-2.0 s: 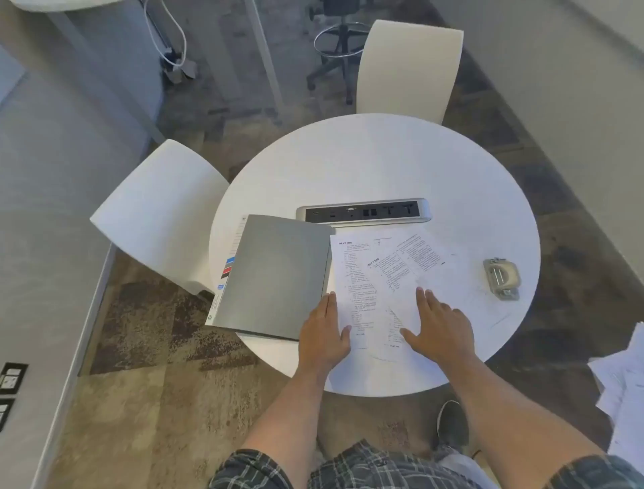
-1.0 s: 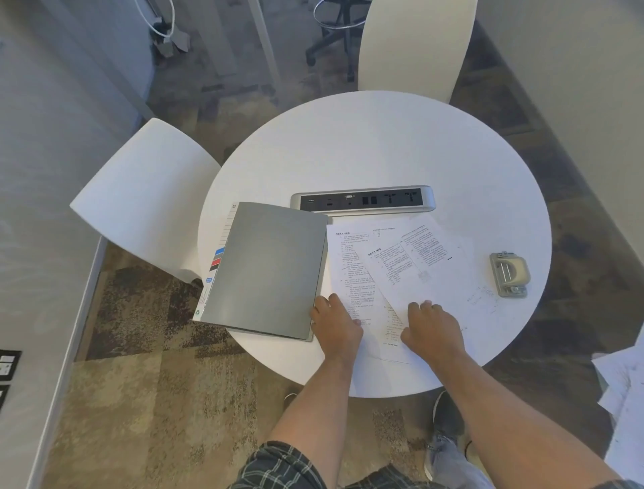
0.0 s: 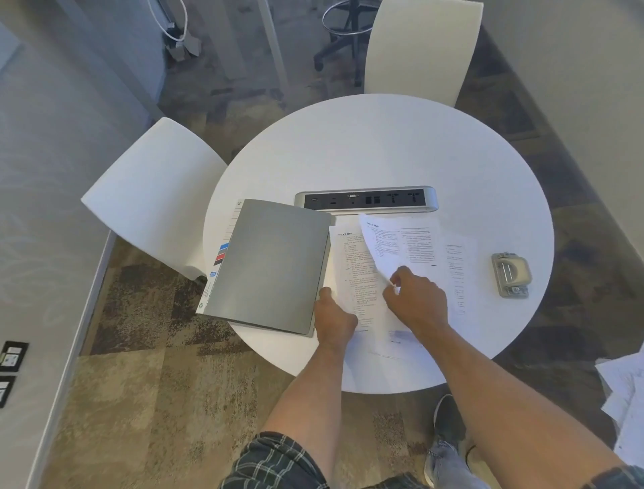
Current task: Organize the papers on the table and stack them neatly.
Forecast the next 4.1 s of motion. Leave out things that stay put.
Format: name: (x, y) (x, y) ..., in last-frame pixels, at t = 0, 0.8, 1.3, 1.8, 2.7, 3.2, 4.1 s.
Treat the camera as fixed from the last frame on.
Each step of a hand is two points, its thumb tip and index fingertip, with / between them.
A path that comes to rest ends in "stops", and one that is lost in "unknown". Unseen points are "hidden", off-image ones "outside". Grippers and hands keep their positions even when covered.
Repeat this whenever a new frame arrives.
stack of printed papers: (392, 282) (382, 290) (376, 294) (375, 294) (384, 295) (395, 309) (387, 279)
left hand: (354, 317)/(334, 295) (333, 313)/(339, 302) (338, 308)/(334, 303) (339, 312)/(334, 308) (335, 315)/(335, 307) (354, 323)/(354, 312) (360, 300)/(364, 282)
right hand: (394, 284)/(397, 283) (435, 297)/(460, 294) (434, 309)/(455, 303) (431, 303)/(449, 298) (458, 273)/(462, 264) (445, 292)/(443, 287) (414, 261)/(409, 256)

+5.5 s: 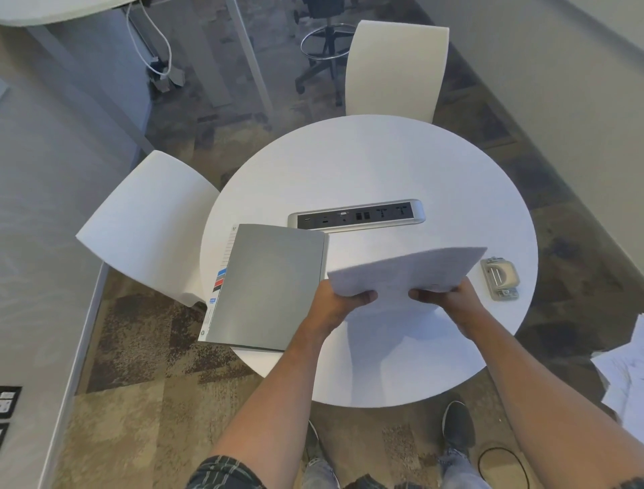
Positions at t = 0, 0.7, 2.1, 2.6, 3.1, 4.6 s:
stack of printed papers: (401, 280) (382, 300) (384, 304) (380, 328) (386, 325) (407, 304)
left hand: (373, 300)/(366, 283) (367, 300)/(361, 284) (337, 300)/(340, 300) (339, 317)/(336, 317) (346, 310)/(344, 312) (368, 298)/(367, 309)
right hand: (413, 298)/(416, 272) (402, 287)/(403, 272) (404, 299)/(405, 287) (422, 310)/(421, 309) (403, 303)/(407, 301) (427, 277)/(413, 277)

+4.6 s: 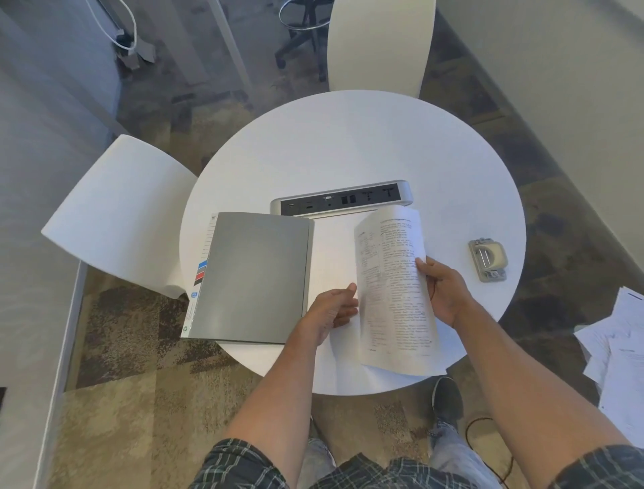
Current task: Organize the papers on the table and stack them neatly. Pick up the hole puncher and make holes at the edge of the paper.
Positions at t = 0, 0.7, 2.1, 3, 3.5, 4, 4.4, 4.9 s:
stack of printed papers: (395, 290) (375, 302) (369, 298) stops
metal hole puncher: (488, 259) (488, 259) (434, 280) (421, 289) (419, 293) stops
left hand: (356, 285)/(355, 296) (333, 299)/(333, 301) (326, 303)/(323, 304) stops
right hand: (415, 262)/(401, 262) (419, 291)/(413, 284) (438, 273)/(446, 271) (423, 282)/(431, 279) (422, 286)/(428, 284) (419, 288)/(429, 290) (418, 290)/(430, 297) (418, 289)/(434, 301)

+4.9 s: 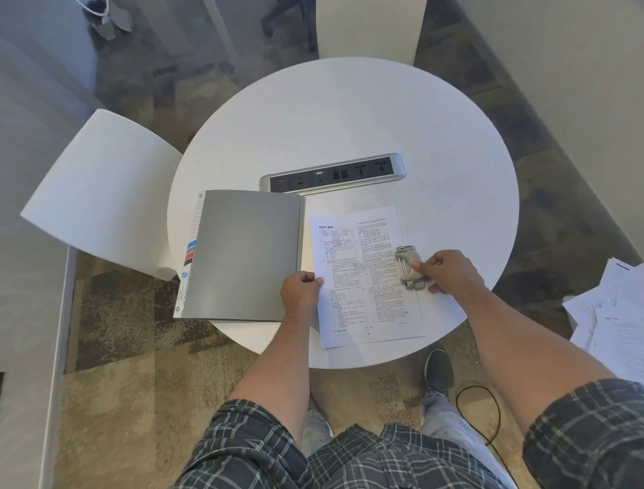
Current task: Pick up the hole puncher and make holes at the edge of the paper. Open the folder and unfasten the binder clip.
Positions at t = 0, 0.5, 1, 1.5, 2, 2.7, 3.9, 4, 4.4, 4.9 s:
stack of printed papers: (362, 275) (365, 273) (368, 274) (366, 274) (392, 281) (379, 289) (394, 283) stops
metal hole puncher: (410, 267) (410, 268) (433, 259) (462, 242) stops
grey ring binder folder: (243, 254) (243, 254) (243, 254) (243, 254) (243, 254) (243, 254) (241, 259) (240, 259) (248, 255) (276, 268)
left hand: (320, 280)/(319, 282) (320, 281)/(319, 283) (320, 279)/(319, 282) (323, 280)/(322, 281) (355, 278)/(351, 277) (299, 294)/(267, 272) (241, 301)/(201, 302) (236, 304)/(197, 310) (226, 312)/(210, 305) (231, 332)/(232, 328)
right hand: (411, 263)/(427, 275) (414, 263)/(442, 277) (439, 253)/(446, 266) (471, 235)/(474, 247) (473, 231)/(481, 242) (372, 267)/(370, 263) (278, 288)/(291, 266) (278, 291)/(290, 267) (313, 274)/(322, 262) (335, 286)/(341, 289)

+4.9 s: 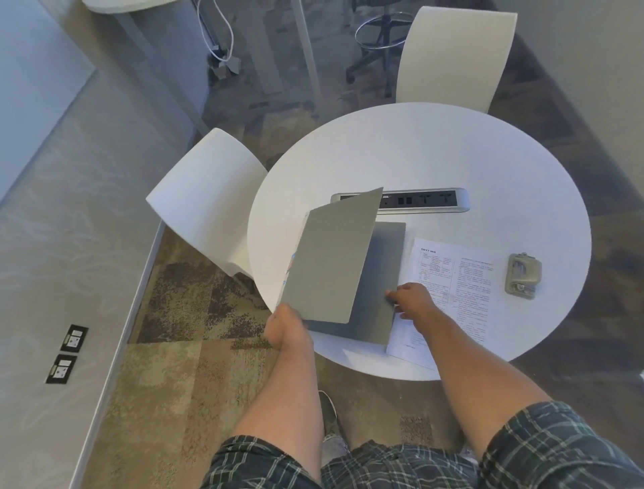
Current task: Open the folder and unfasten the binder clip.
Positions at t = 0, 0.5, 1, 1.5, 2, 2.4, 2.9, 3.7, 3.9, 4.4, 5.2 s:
grey ring binder folder: (337, 270) (350, 273) (327, 275) (329, 279) (333, 283) stops
left hand: (292, 316)/(293, 313) (299, 313)/(287, 306) (268, 304)/(278, 315) (271, 322)/(261, 327) (273, 325)/(265, 324) (317, 312)/(318, 292) (336, 320)/(334, 292) (348, 313)/(343, 297) (353, 312)/(343, 298) (345, 302)/(346, 299) (343, 299)/(344, 299)
right hand: (388, 297)/(394, 301) (409, 304)/(407, 304) (423, 311)/(417, 312) (444, 315)/(437, 316) (449, 313)/(441, 317) (425, 299)/(429, 269) (363, 300)/(350, 284) (356, 296)/(357, 280) (362, 295)/(361, 281) (365, 301)/(352, 277) (364, 291)/(357, 288)

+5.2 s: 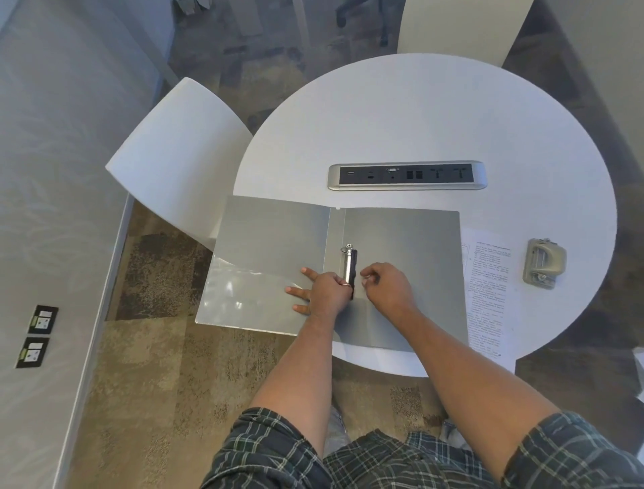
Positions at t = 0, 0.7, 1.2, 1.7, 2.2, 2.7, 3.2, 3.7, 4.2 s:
grey ring binder folder: (338, 272) (338, 272) (338, 272) (338, 272) (338, 272) (338, 272) (338, 272) (338, 272) (323, 269)
left hand: (346, 290)/(346, 289) (346, 291)/(343, 288) (346, 299)/(345, 290) (364, 302)/(346, 290) (347, 274)/(338, 292) (342, 295)/(346, 287) (346, 290)/(344, 288) (356, 298)/(343, 289) (337, 295)/(330, 288)
right hand: (370, 281)/(362, 278) (364, 291)/(357, 290) (354, 283)/(352, 284) (353, 281)/(353, 280) (345, 278)/(344, 279) (346, 287)/(346, 292) (342, 274)/(352, 294) (347, 287)/(347, 282) (422, 270)/(419, 258)

